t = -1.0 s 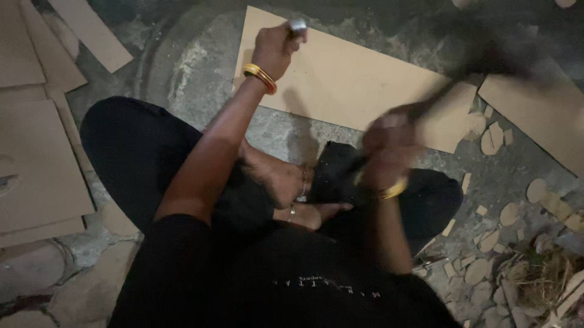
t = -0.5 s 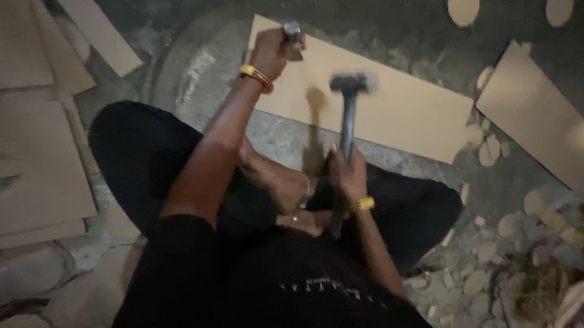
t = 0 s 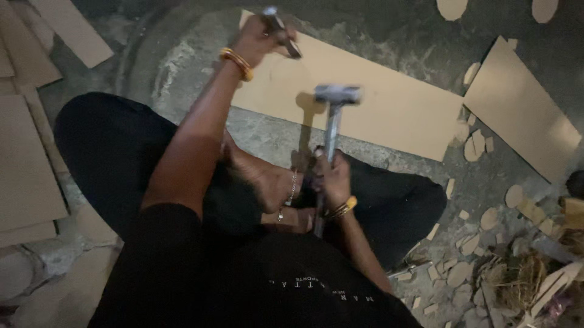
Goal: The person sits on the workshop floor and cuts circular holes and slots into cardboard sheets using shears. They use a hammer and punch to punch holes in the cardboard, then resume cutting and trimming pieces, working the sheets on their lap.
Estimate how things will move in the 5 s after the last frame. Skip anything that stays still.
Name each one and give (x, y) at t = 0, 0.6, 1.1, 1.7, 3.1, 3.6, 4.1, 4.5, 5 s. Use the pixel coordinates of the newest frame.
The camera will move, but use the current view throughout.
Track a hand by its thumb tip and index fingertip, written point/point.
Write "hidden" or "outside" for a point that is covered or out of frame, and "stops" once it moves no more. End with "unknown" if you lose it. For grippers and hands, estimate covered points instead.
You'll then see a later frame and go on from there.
steel hammer with metal handle: (331, 137) (348, 112) (322, 155) (312, 153) (357, 140) (321, 166) (506, 113) (343, 161) (334, 158)
metal chisel punch: (282, 33) (309, 53) (282, 44) (275, 47) (312, 69) (291, 61) (320, 79) (313, 64) (313, 69)
left hand: (290, 35)/(292, 32) (313, 56)/(316, 58) (308, 40)/(298, 56) (284, 17)/(279, 40) (333, 63)/(320, 66) (312, 37)/(298, 52) (338, 82)/(320, 84) (333, 64)/(323, 59) (336, 69)/(327, 74)
right hand: (319, 153)/(322, 165) (335, 132)/(338, 142) (311, 166)/(314, 177) (302, 163)/(303, 171) (338, 159)/(344, 167) (312, 180)/(316, 185) (567, 202)/(545, 191) (328, 178)/(330, 188) (320, 175)/(324, 184)

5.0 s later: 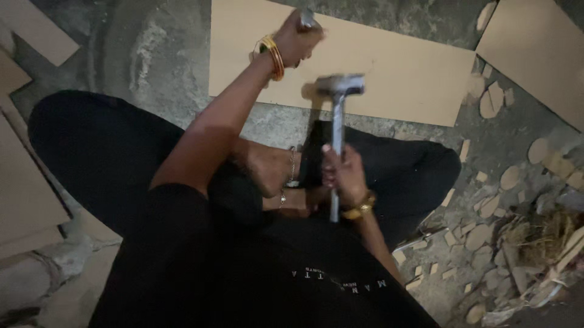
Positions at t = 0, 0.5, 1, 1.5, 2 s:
steel hammer with metal handle: (338, 128) (523, 164) (328, 139) (340, 134) (354, 128)
metal chisel punch: (305, 29) (321, 55) (283, 46) (317, 61) (307, 40)
left hand: (330, 25)/(321, 33) (336, 58)/(316, 64) (307, 11)/(292, 28) (334, 66)/(313, 71) (331, 37)/(318, 39)
right hand: (325, 147)/(329, 157) (420, 118)/(417, 120) (319, 154)/(322, 163) (562, 168)/(538, 151) (339, 154)/(340, 172)

